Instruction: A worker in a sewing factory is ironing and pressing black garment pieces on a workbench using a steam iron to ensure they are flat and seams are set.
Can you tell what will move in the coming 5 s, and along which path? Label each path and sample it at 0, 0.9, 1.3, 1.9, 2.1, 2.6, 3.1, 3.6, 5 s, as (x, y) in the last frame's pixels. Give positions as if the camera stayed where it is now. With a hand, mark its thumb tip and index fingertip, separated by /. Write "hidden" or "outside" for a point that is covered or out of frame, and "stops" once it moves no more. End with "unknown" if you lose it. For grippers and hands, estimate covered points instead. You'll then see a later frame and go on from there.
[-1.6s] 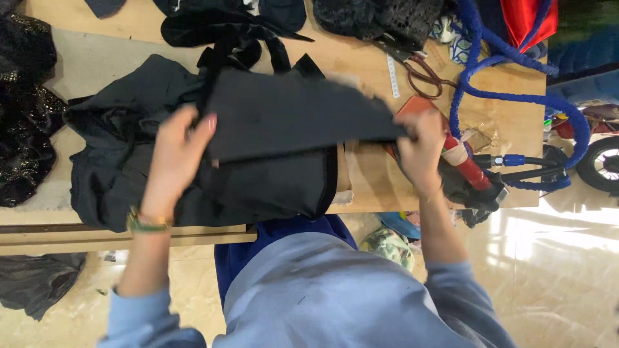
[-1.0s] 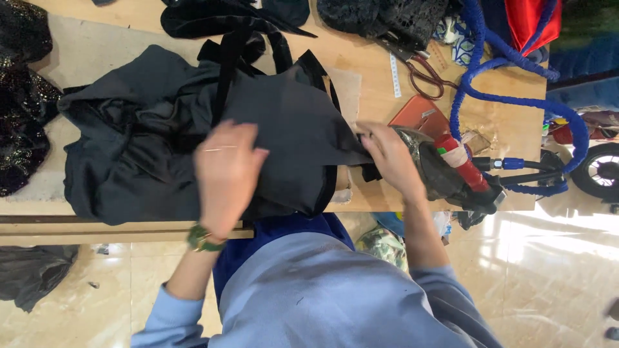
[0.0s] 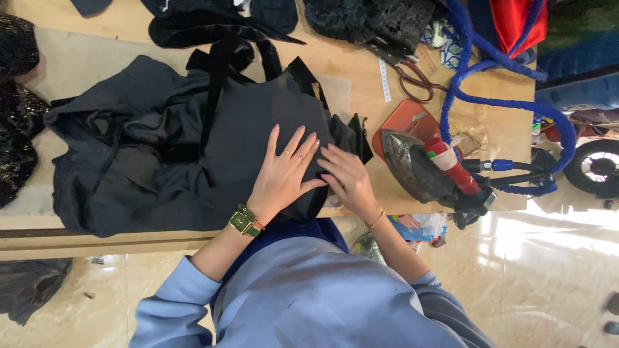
steam iron with red handle: (435, 172) (435, 172) (439, 169) (347, 153) (298, 151) (334, 146) (335, 145) (325, 146) (285, 156)
left hand: (328, 183)/(319, 141) (336, 193)/(335, 142) (322, 190)/(306, 148) (247, 173)/(213, 149) (230, 172)/(198, 154) (224, 156)/(217, 158) (247, 177)/(222, 152) (253, 176)/(226, 150) (155, 207)/(146, 203)
right hand: (322, 174)/(317, 158) (379, 154)/(385, 141) (423, 153)/(437, 129) (332, 150)/(340, 127) (284, 147)/(292, 122) (322, 143)/(330, 122) (329, 143)/(335, 120) (320, 149)/(324, 123) (272, 152)/(286, 125)

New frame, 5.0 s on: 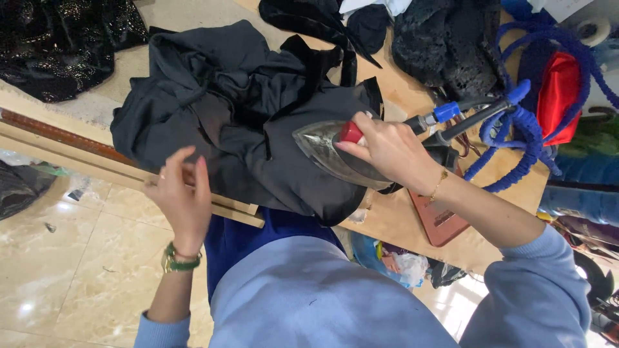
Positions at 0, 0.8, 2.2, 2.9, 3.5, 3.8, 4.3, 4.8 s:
steam iron with red handle: (362, 153) (391, 160) (362, 150) (407, 169) (453, 207) (463, 210) (460, 214) (460, 214)
black pressing cloth piece: (315, 118) (315, 118) (315, 118) (315, 118) (315, 118) (329, 132) (375, 141) (397, 80)
left hand: (205, 158)/(200, 150) (273, 175)/(270, 165) (275, 182)/(274, 173) (294, 172)/(289, 155) (308, 163)/(299, 138) (273, 132)/(262, 124) (398, 202)/(398, 201) (343, 204)/(353, 178)
right hand: (338, 147)/(355, 129) (368, 156)/(384, 140) (337, 150)/(353, 126) (385, 160)/(401, 145) (445, 189)/(455, 182) (459, 190)/(468, 189) (385, 165)/(377, 139) (433, 60)/(445, 42)

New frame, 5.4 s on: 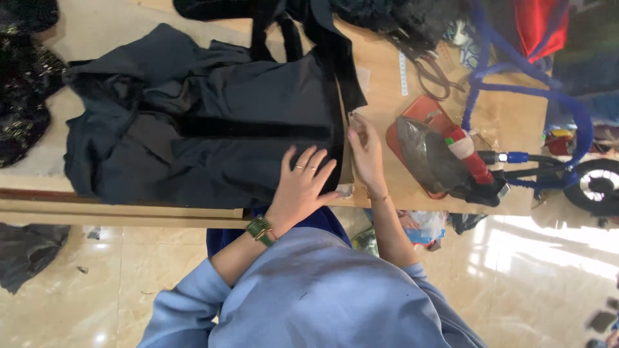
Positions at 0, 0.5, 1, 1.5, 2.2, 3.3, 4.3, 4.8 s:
black satin garment with velvet trim: (203, 126) (205, 137) (226, 139) (239, 126) (222, 134) (232, 135) (233, 130) (238, 128)
left hand: (337, 192)/(335, 160) (356, 170)/(361, 161) (399, 209)/(411, 202) (250, 143)/(220, 96) (258, 179)/(245, 155) (245, 151)/(228, 126) (270, 176)/(255, 138) (320, 185)/(309, 145)
right hand: (348, 128)/(352, 115) (366, 111)/(346, 108) (378, 114)/(361, 112) (383, 123)/(368, 121) (346, 99)/(343, 83) (348, 143)/(367, 117) (353, 165)/(358, 139) (346, 94)/(356, 66)

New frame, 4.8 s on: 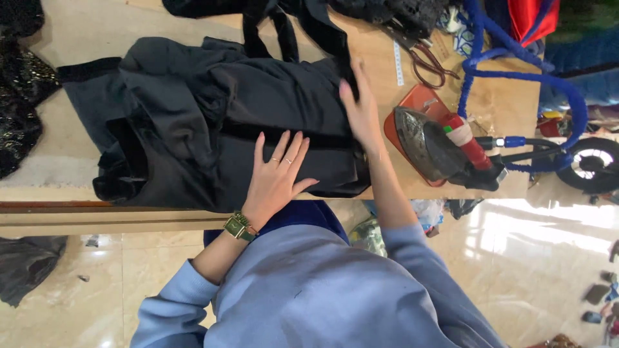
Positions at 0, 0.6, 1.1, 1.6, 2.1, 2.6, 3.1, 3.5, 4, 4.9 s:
black pressing cloth piece: (321, 24) (321, 24) (321, 24) (321, 24) (316, 3) outside (362, 58) (313, 17) (284, 46) (258, 114)
left hand: (318, 179)/(306, 139) (304, 174)/(293, 135) (276, 166)/(262, 127) (269, 166)/(249, 127) (267, 168)/(240, 127) (273, 110)/(259, 75) (283, 33)/(295, 23) outside outside/(169, 21) (295, 172)/(285, 132)
right hand: (341, 86)/(349, 57) (335, 113)/(337, 82) (316, 172)/(305, 138) (306, 165)/(300, 130) (339, 42)/(339, 27) outside (437, 48)/(431, 67) (415, 32)/(419, 31) (400, 58)/(400, 71) (295, 167)/(288, 138)

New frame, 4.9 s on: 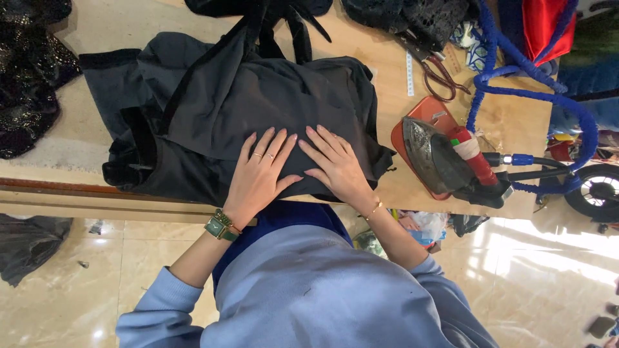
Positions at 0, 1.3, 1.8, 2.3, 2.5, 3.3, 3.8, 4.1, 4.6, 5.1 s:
steam iron with red handle: (453, 162) (453, 162) (453, 162) (453, 162) (453, 162) (453, 162) (453, 162) (454, 161) (363, 156) (299, 143)
black pressing cloth piece: (271, 116) (277, 105) (277, 100) (275, 109) stops
left hand: (302, 175)/(296, 135) (295, 127)/(291, 127) (297, 141)/(294, 138) (301, 185)/(303, 154) (298, 183)/(291, 140) (312, 177)/(303, 140) (327, 180)/(320, 138) (294, 164)/(276, 127) (273, 154)/(249, 121) (213, 113)/(187, 88)
right hand: (302, 171)/(298, 141) (320, 152)/(323, 140) (341, 134)/(334, 130) (310, 169)/(305, 139) (306, 179)/(301, 140) (319, 167)/(310, 136) (451, 134)/(492, 111) (454, 149)/(469, 121) (358, 155)/(377, 132) (290, 138)/(311, 119)

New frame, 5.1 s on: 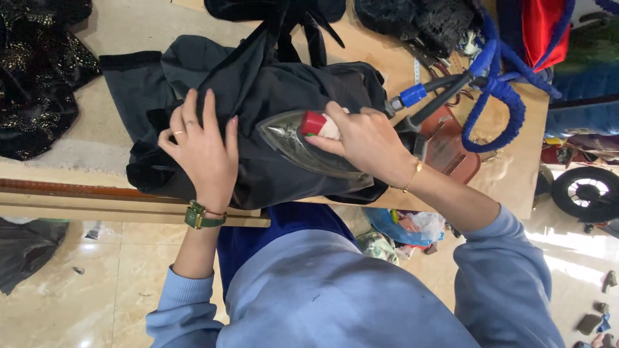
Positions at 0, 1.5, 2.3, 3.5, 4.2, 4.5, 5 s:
steam iron with red handle: (329, 145) (331, 145) (332, 143) (456, 178) (454, 162) stops
black pressing cloth piece: (280, 104) (280, 104) (280, 104) (280, 104) (307, 110) (293, 83) (262, 23)
left hand: (235, 116)/(212, 91) (196, 124)/(183, 115) (192, 131)/(173, 117) (231, 135)/(199, 115) (294, 57)/(303, 33) unknown
right hand: (313, 140)/(333, 122) (310, 139)/(340, 121) (307, 138)/(334, 115) (459, 156)/(466, 162) (461, 139)/(465, 141) (468, 135)/(494, 117) (370, 160)/(374, 137)

